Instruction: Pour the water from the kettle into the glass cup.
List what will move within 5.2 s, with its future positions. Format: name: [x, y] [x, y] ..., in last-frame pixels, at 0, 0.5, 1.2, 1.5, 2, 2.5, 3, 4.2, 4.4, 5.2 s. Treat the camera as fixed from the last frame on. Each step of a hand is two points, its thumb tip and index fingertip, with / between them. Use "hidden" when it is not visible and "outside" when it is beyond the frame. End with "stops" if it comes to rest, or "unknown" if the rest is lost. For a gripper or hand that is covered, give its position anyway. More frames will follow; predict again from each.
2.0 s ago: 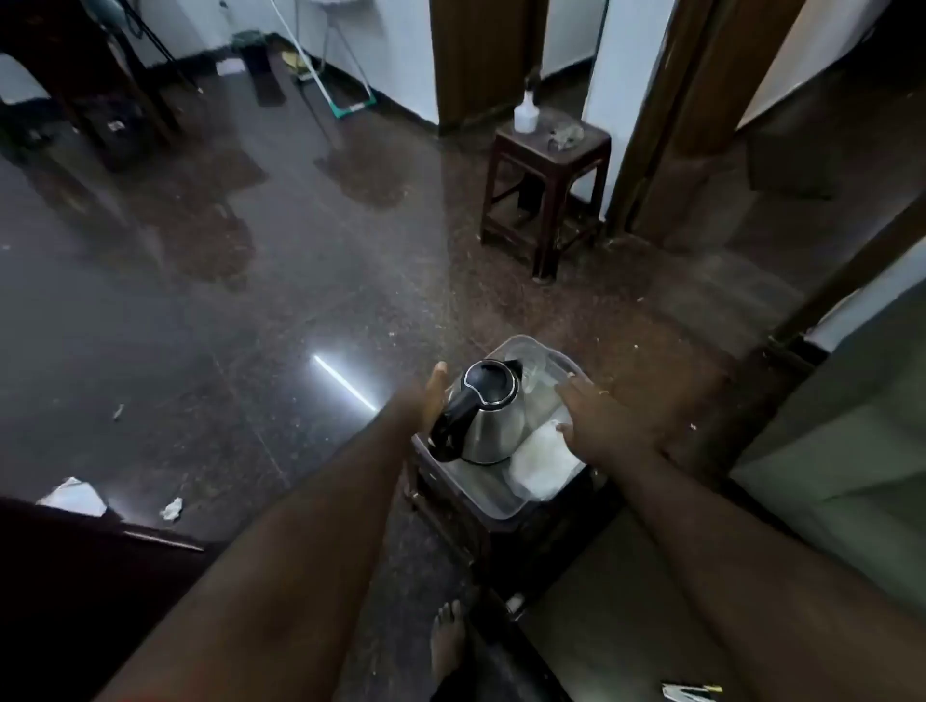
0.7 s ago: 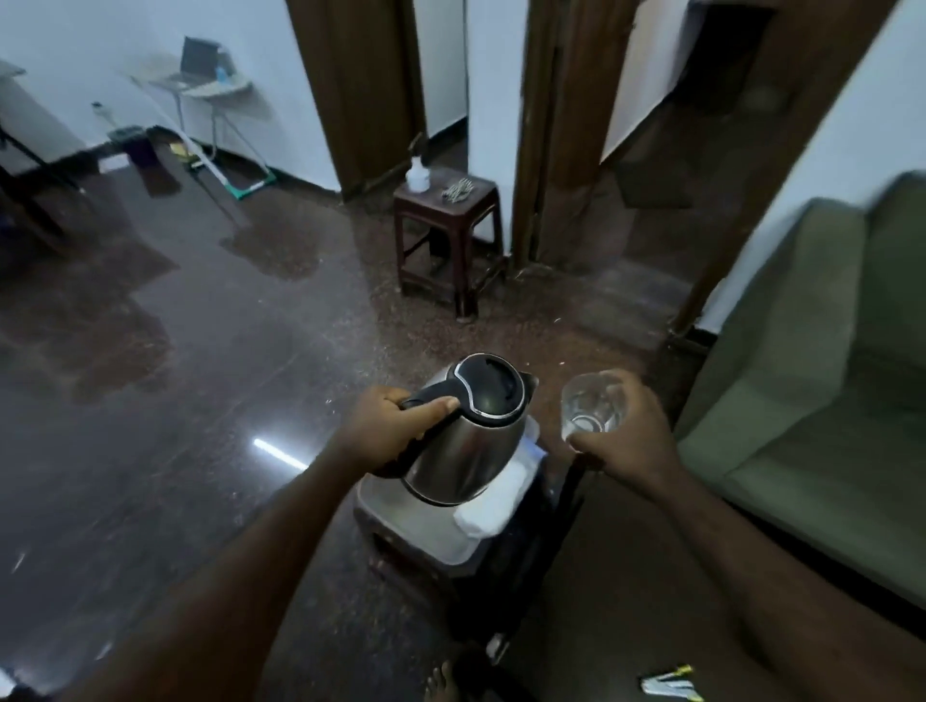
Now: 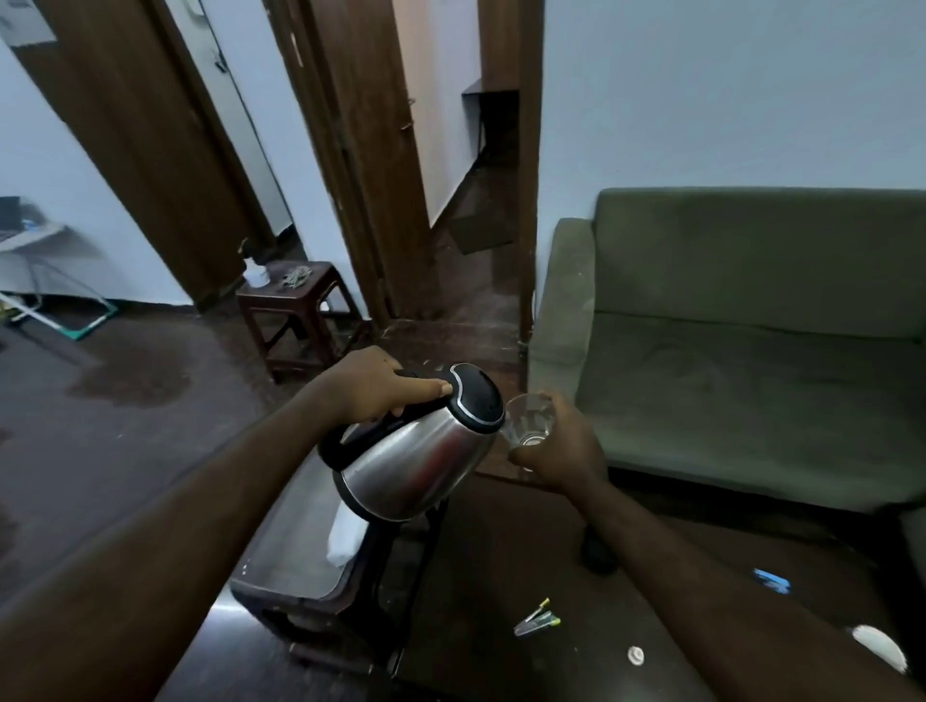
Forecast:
steel kettle with black handle: [417, 446] [423, 414] [404, 386] [419, 388] [422, 381] [422, 376] [416, 366] [413, 369] [413, 372] [451, 416]
clear glass cup: [530, 426] [532, 423] [506, 417] [519, 418] [534, 421] [537, 424] [541, 427] [536, 433] [535, 433] [549, 426]
left hand: [448, 386]/[394, 412] [478, 360]/[423, 373] [476, 334]/[424, 340] [495, 336]/[442, 339] [508, 329]/[449, 332] [512, 330]/[460, 323] [513, 322]/[461, 310] [510, 327]/[457, 311] [509, 330]/[458, 312] [495, 347]/[440, 373]
right hand: [509, 457]/[534, 400] [506, 445]/[546, 394] [486, 428]/[533, 384] [497, 436]/[541, 387] [510, 440]/[556, 395] [513, 449]/[553, 403] [518, 452]/[557, 409] [510, 464]/[554, 418] [509, 464]/[555, 416] [526, 450]/[568, 406]

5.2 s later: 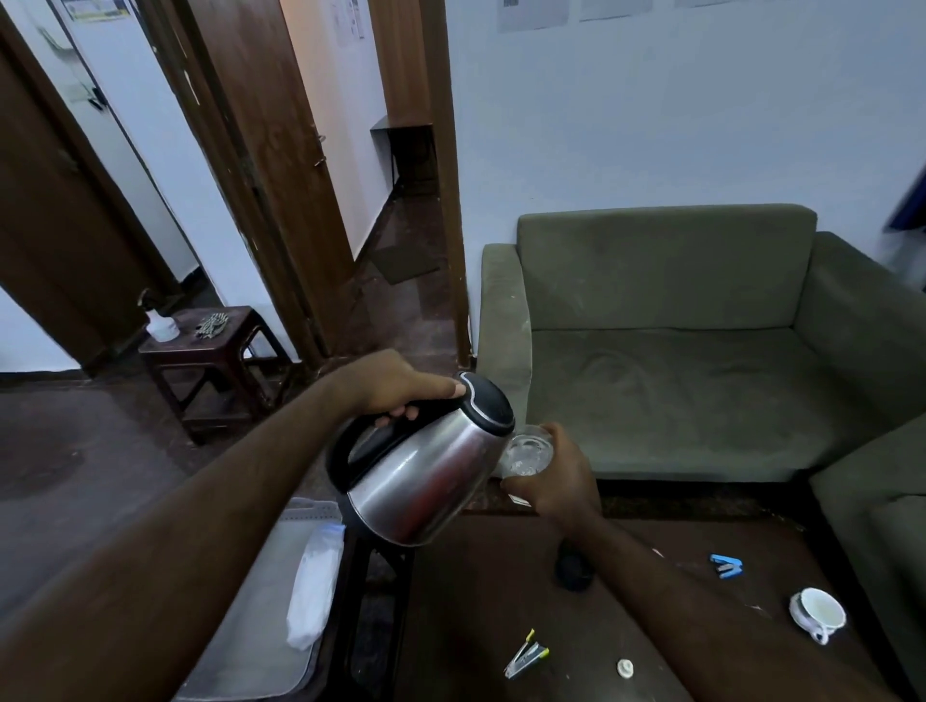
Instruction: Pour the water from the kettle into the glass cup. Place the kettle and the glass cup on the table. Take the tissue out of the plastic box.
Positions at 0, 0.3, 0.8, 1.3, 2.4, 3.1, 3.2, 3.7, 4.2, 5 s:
steel kettle with black handle: [427, 463] [440, 468] [444, 519] [451, 534] [448, 542] stops
clear glass cup: [524, 456] [526, 460] [511, 529] [514, 550] [514, 558] stops
clear zip bag with blue strip: [315, 583] [315, 583] [315, 583] [315, 583] [315, 583] [315, 583] [315, 583] [315, 583] [302, 578] [275, 422]
white tissue: [314, 592] [314, 592] [314, 592] [314, 592] [314, 592] [314, 592] [314, 592] [314, 592] [299, 594] [272, 440]
left hand: [467, 386]/[412, 419] [430, 419]/[409, 463] [439, 515]/[435, 552] [450, 543]/[451, 567] [426, 505]/[390, 472] [318, 478]/[270, 443] [299, 505]/[241, 468] [189, 603]/[140, 581] [194, 590]/[163, 561] [261, 467]/[233, 484]
right hand: [504, 485]/[537, 432] [504, 487]/[536, 442] [499, 550]/[511, 514] [501, 567]/[514, 535] [466, 494]/[489, 448] [385, 463]/[405, 403] [369, 480]/[387, 418] [308, 577]/[313, 522] [297, 582]/[316, 560] [303, 443]/[294, 419]

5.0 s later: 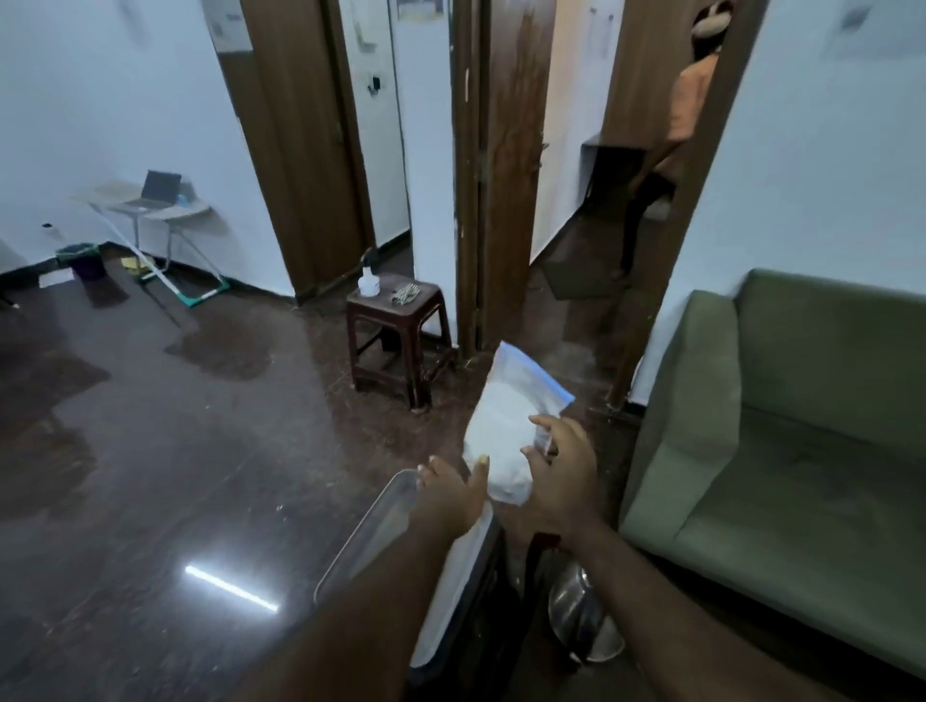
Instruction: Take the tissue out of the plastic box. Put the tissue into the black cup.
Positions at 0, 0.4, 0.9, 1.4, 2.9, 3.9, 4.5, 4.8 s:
clear zip bag with blue strip: [512, 423] [735, 306] outside outside outside outside outside outside
white tissue: [503, 439] [700, 312] [892, 318] outside outside outside outside outside
left hand: [483, 458]/[444, 461] [662, 339]/[637, 320] [825, 315]/[803, 287] [881, 419]/[865, 395] outside outside outside outside
right hand: [531, 452]/[529, 425] [773, 351]/outside outside outside outside outside outside outside

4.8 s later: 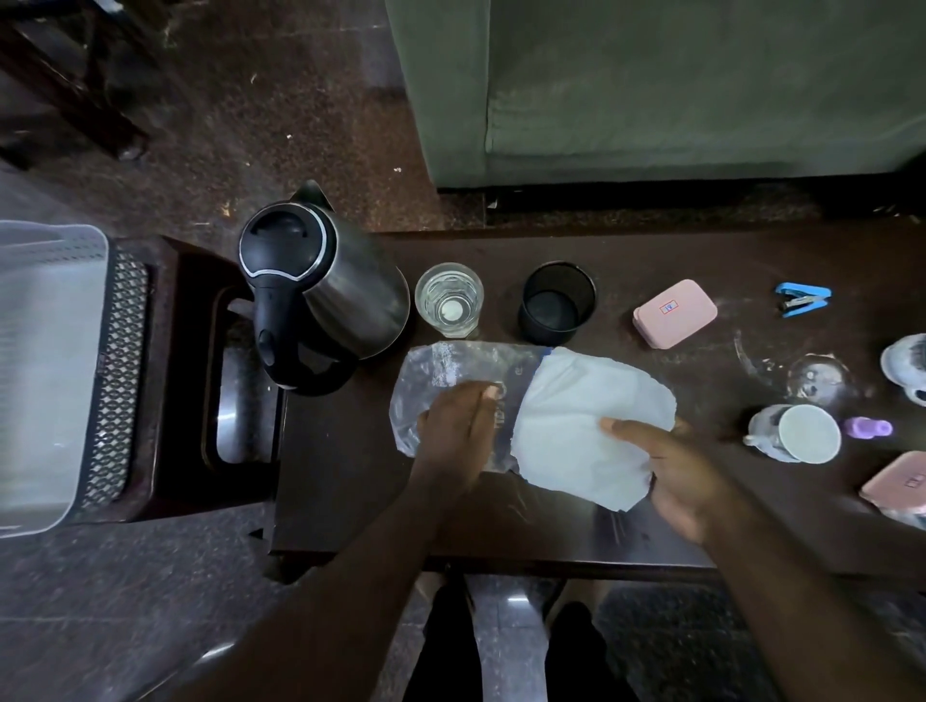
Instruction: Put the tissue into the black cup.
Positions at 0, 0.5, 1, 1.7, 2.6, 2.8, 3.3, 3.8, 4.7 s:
white tissue: [592, 426] [584, 430] [602, 441] [552, 393] [537, 396] [538, 391] [580, 345] [558, 290] [555, 296]
left hand: [487, 392]/[498, 392] [509, 421]/[511, 365] [530, 434]/[527, 377] [512, 379]/[516, 372] [489, 404]/[509, 390] [500, 421]/[503, 362] [533, 352]/[528, 348] [543, 363]/[528, 359] [756, 411]/[746, 298]
right hand: [601, 425]/[597, 399] [589, 419]/[591, 394] [611, 430]/[607, 406] [563, 387]/[557, 355] [560, 399]/[550, 383] [552, 416]/[557, 371] [607, 327]/[609, 307] [592, 277]/[576, 259] [806, 374]/[916, 346]

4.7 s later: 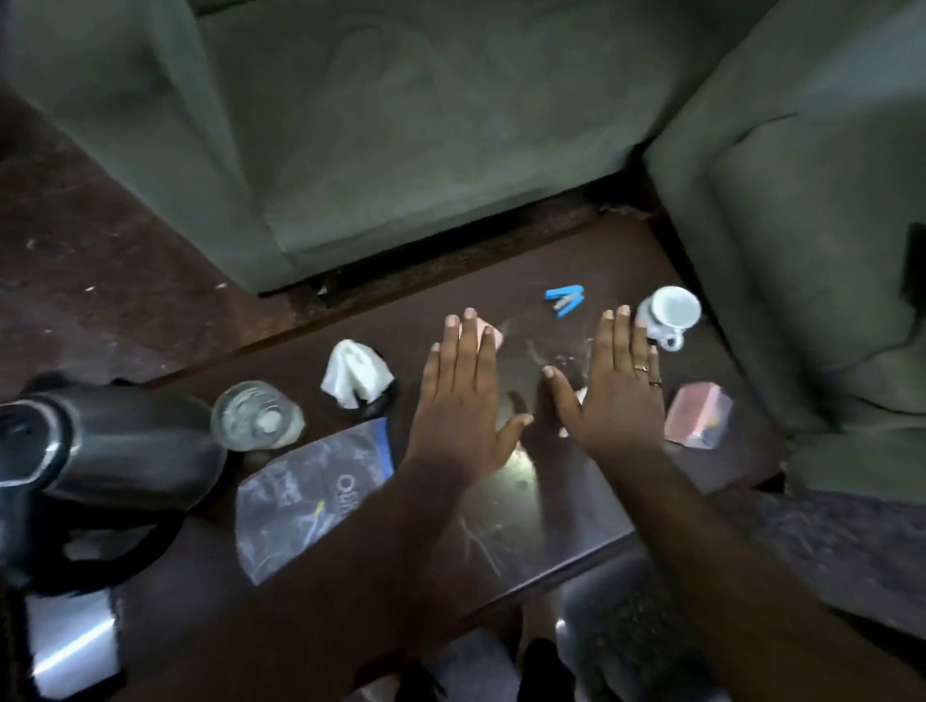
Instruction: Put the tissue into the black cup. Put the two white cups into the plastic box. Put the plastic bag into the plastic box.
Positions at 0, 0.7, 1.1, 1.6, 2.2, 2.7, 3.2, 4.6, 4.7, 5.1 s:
white cup: [576, 405] [606, 413] [600, 412] [490, 445] outside outside outside outside stops
white cup: [670, 314] [670, 314] [649, 315] [575, 354] outside outside outside outside stops
left hand: [527, 418]/[481, 331] [617, 445]/[615, 375] [584, 424]/[604, 384] [490, 478]/[478, 405] outside outside outside outside [166, 673]/[1, 547] [308, 535]/[282, 480]
right hand: [556, 371]/[617, 320] [678, 354]/[698, 318] [658, 328]/[662, 291] [571, 392]/[582, 329] unknown

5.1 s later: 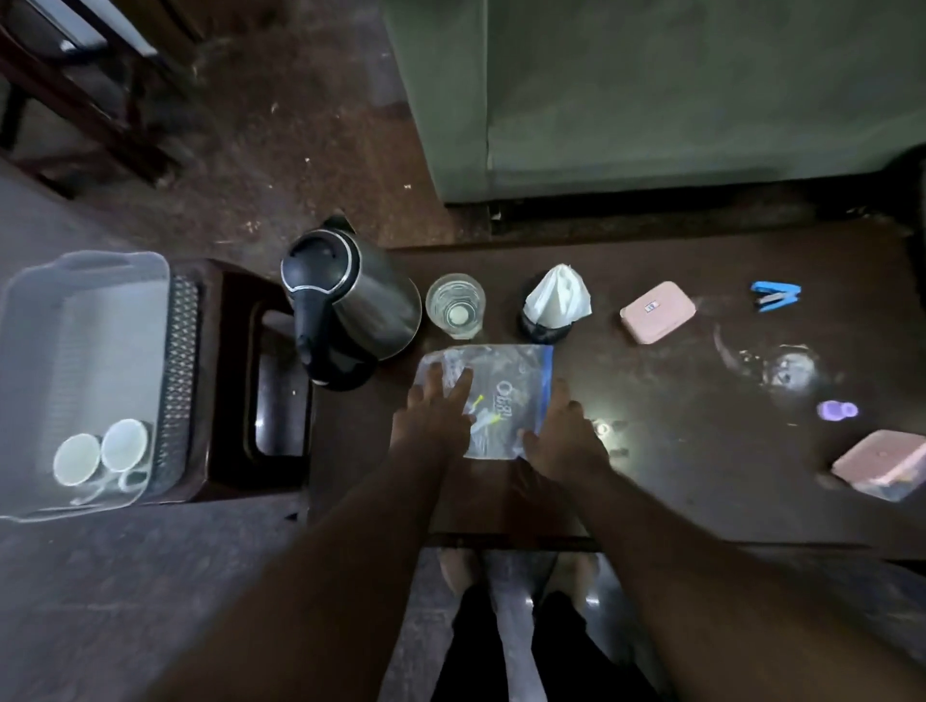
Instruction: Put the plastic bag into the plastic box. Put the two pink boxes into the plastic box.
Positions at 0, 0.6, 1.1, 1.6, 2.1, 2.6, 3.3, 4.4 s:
clear zip bag with blue strip: [488, 398] [500, 406] [547, 243] hidden hidden outside [121, 356] outside
left hand: [474, 416]/[465, 365] [470, 406]/[425, 356] [345, 129]/[262, 15] unknown
right hand: [521, 433]/[557, 388] [517, 415]/[524, 410] outside/[864, 19] unknown

